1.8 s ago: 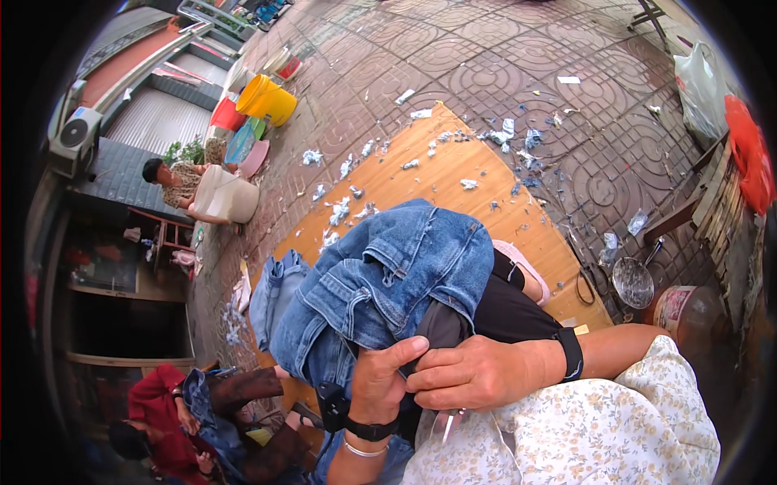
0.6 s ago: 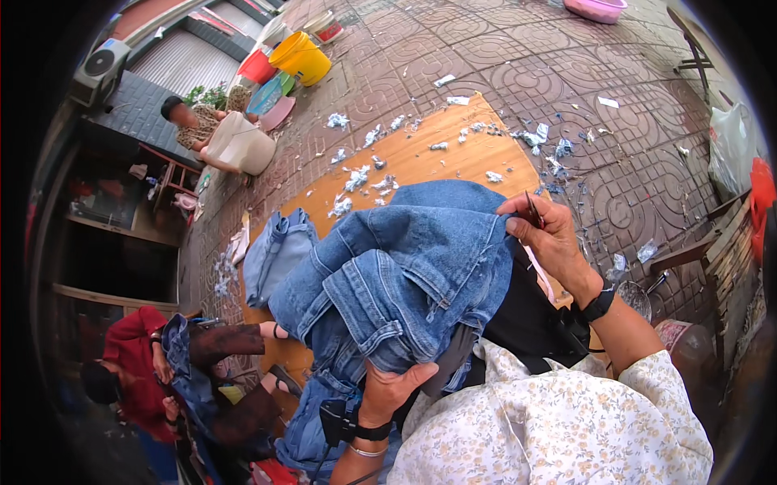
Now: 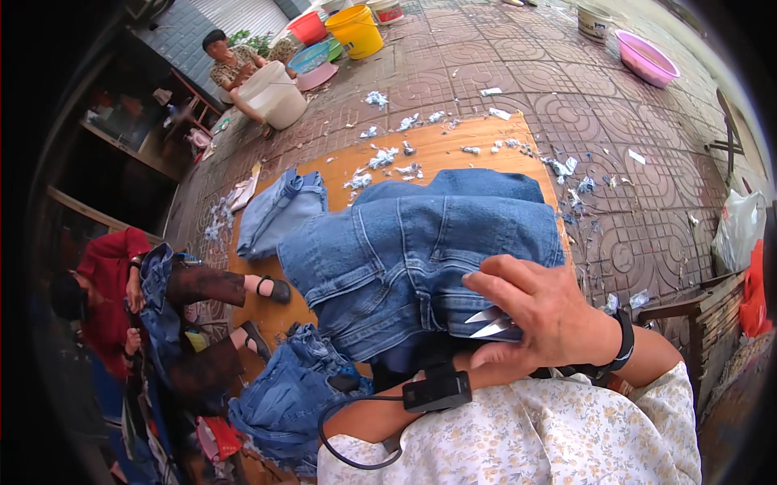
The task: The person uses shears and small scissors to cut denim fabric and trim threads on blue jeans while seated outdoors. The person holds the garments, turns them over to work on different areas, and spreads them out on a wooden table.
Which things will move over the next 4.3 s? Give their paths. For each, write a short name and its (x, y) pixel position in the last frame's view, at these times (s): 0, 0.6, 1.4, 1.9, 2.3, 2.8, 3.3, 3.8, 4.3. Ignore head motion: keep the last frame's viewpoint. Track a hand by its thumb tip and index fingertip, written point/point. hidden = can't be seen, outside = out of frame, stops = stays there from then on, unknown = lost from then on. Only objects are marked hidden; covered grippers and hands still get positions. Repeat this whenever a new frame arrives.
blue jeans with dark grey pocket linings: (425, 261) (410, 268) (416, 284) (402, 293) (422, 288) (434, 271) (421, 252) (404, 287) (407, 287)
small thread snips: (500, 323) (517, 340) (544, 360) (543, 342) (540, 318) (505, 289) (442, 292) (517, 219) (523, 220)
left hand: (544, 355)/(549, 332) (483, 354)/(501, 326) (315, 367)/(333, 337) (313, 379)/(326, 348) (419, 380)/(411, 352) (469, 352)/(468, 316) (477, 344)/(484, 317) (299, 359)/(311, 326) (327, 379)/(343, 376)
right hand: (487, 333)/(484, 278) (530, 331)/(512, 310) (554, 351)/(552, 351) (558, 340)/(552, 339) (507, 353)/(516, 316) (472, 309)/(472, 288) (443, 306)/(437, 287) (486, 232)/(490, 237) (497, 231)/(501, 234)

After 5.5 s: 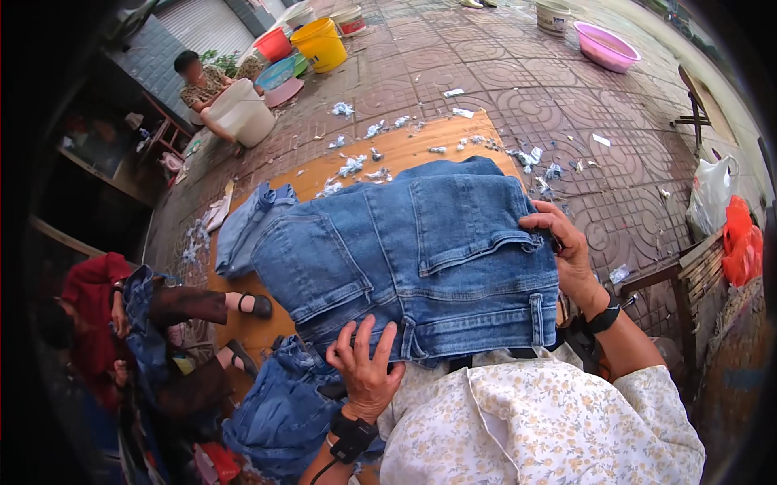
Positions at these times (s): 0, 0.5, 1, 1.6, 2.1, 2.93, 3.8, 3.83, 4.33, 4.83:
blue jeans with dark grey pocket linings: (407, 255) (417, 205) (388, 80) (414, 205) (391, 247) (398, 250) (411, 229) stops
small thread snips: (555, 242) (570, 107) (495, 62) (410, 32) (408, 263) (499, 281) (450, 257) (450, 257) (439, 256) (472, 244)
left hand: (388, 362)/(392, 328) (319, 306)/(323, 277) (248, 131)/(291, 98) (372, 302)/(383, 279) (406, 344)/(412, 341) outside (414, 252)/(411, 254) (414, 252)/(411, 254) (414, 252)/(411, 258) (425, 257)/(427, 245)
right hand: (522, 256)/(524, 226) (542, 129)/(531, 102) outside (394, 42)/(393, 29) (414, 275)/(388, 248) (470, 293)/(470, 278) (460, 270)/(456, 242) (459, 270)/(454, 244) (451, 269)/(450, 251) (475, 261)/(477, 233)

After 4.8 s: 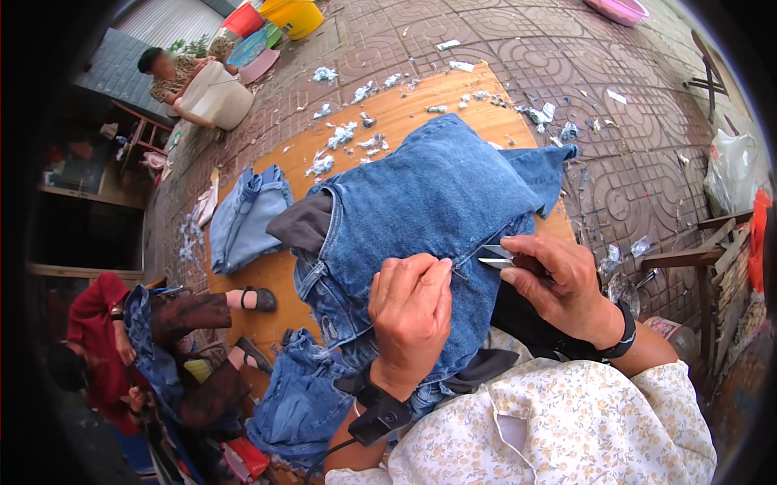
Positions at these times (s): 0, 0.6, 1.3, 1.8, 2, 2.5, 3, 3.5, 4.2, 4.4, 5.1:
blue jeans with dark grey pocket linings: (425, 236) (426, 229) (424, 232) (417, 260) (417, 260) (417, 260) (407, 260) (408, 277) (398, 263) (397, 265) (380, 300)
small thread snips: (504, 257) (504, 261) (467, 267) (484, 242) (513, 236) (461, 286) (447, 289) (400, 235) (410, 286) (411, 286) (423, 274)
left hand: (444, 274)/(447, 263) (438, 269)/(439, 264) (440, 270)/(441, 267) (409, 285)/(409, 283) (365, 356)/(369, 367) (404, 317)/(398, 316) (406, 319)/(401, 325) (371, 292)/(372, 297) (372, 286)/(377, 291) (376, 287)/(374, 289) (358, 368)/(361, 374)
right hand: (508, 277)/(511, 244) (506, 282)/(507, 251) (489, 282)/(484, 260) (503, 257)/(502, 242) (518, 256)/(518, 226) (470, 305)/(465, 273) (444, 306)/(427, 269) (401, 260)/(398, 237) (433, 296)/(426, 284) (432, 293)/(427, 281) (432, 298)/(425, 268)

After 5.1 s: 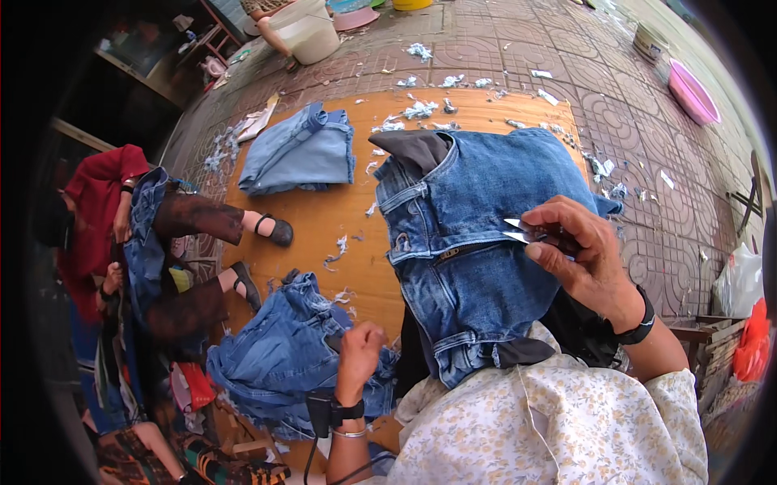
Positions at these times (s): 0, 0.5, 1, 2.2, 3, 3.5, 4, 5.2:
blue jeans with dark grey pocket linings: (480, 242) (480, 253) (476, 249) (468, 230) (472, 229) (464, 232) (463, 224) (465, 265)
small thread snips: (531, 232) (465, 201) (471, 201) (462, 274) (479, 250) (475, 271) (468, 246) (431, 239)
left hand: (379, 321)/(376, 329) (407, 276)/(393, 265) (393, 259)/(392, 245) (438, 282)/(422, 273) (419, 296)/(405, 287) (420, 272)/(406, 246) (406, 242)/(405, 248) (409, 237)/(407, 242)
right hand: (529, 256)/(534, 227) (457, 229)/(457, 209) (464, 229)/(464, 211) (474, 296)/(468, 262) (474, 278)/(472, 234) (480, 291)/(473, 264) (469, 266)/(470, 237) (443, 247)/(449, 237)

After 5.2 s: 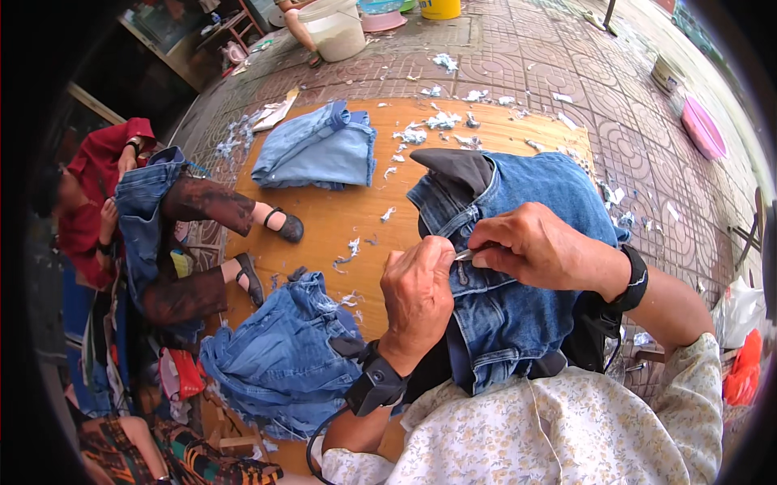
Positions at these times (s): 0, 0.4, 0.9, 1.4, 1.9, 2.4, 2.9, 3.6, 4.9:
blue jeans with dark grey pocket linings: (504, 281) (500, 261) (493, 275) (488, 278) (487, 281) (489, 285) (490, 284) (494, 279) (517, 258)
small thread snips: (471, 253) (525, 222) (463, 243) (448, 241) (440, 241) (438, 242) (445, 244) (449, 245) (495, 234)
left hand: (450, 250)/(446, 254) (366, 265)/(364, 268) (437, 257)/(436, 250) (430, 250)/(427, 248) (425, 251)/(422, 251) (422, 253)/(419, 250) (445, 260)/(445, 244) (447, 266)/(448, 250) (459, 224)/(456, 230)
right hand: (482, 262)/(488, 253) (533, 233)/(532, 223) (484, 257)/(485, 238) (463, 250)/(473, 237) (458, 250)/(466, 238) (458, 250)/(467, 238) (467, 253)/(466, 237) (464, 255)/(461, 238) (504, 247)/(505, 229)

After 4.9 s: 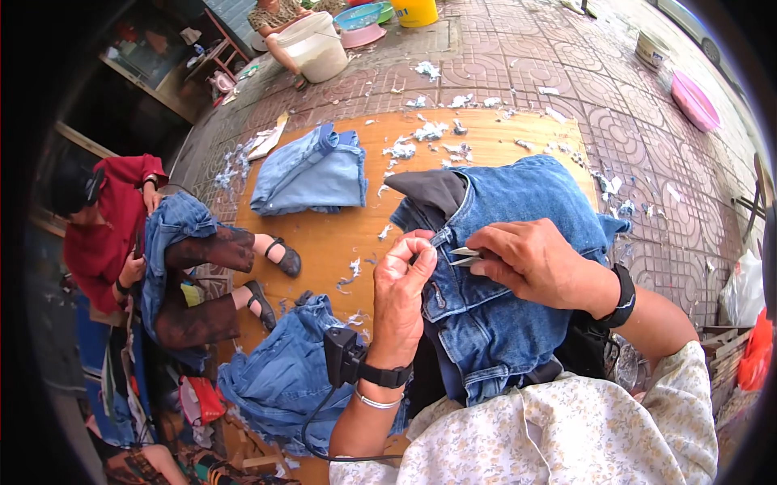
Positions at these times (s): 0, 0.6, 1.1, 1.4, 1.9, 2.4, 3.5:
blue jeans with dark grey pocket linings: (492, 281) (488, 272) (488, 272) (496, 266) stops
small thread snips: (471, 257) (468, 250) (489, 230) (490, 231) (481, 231) (484, 229) (499, 219)
left hand: (435, 250)/(433, 256) (378, 253)/(386, 251) (415, 252)/(399, 234) (445, 238)/(442, 236) (427, 231)/(430, 242) (440, 239)/(440, 235) (374, 300)/(371, 295)
right hand: (481, 269)/(481, 250) (481, 258)/(484, 248) (495, 242)/(497, 225) (494, 243)/(496, 225) (486, 244)/(488, 226) (489, 241)/(492, 224) (502, 232)/(504, 215)

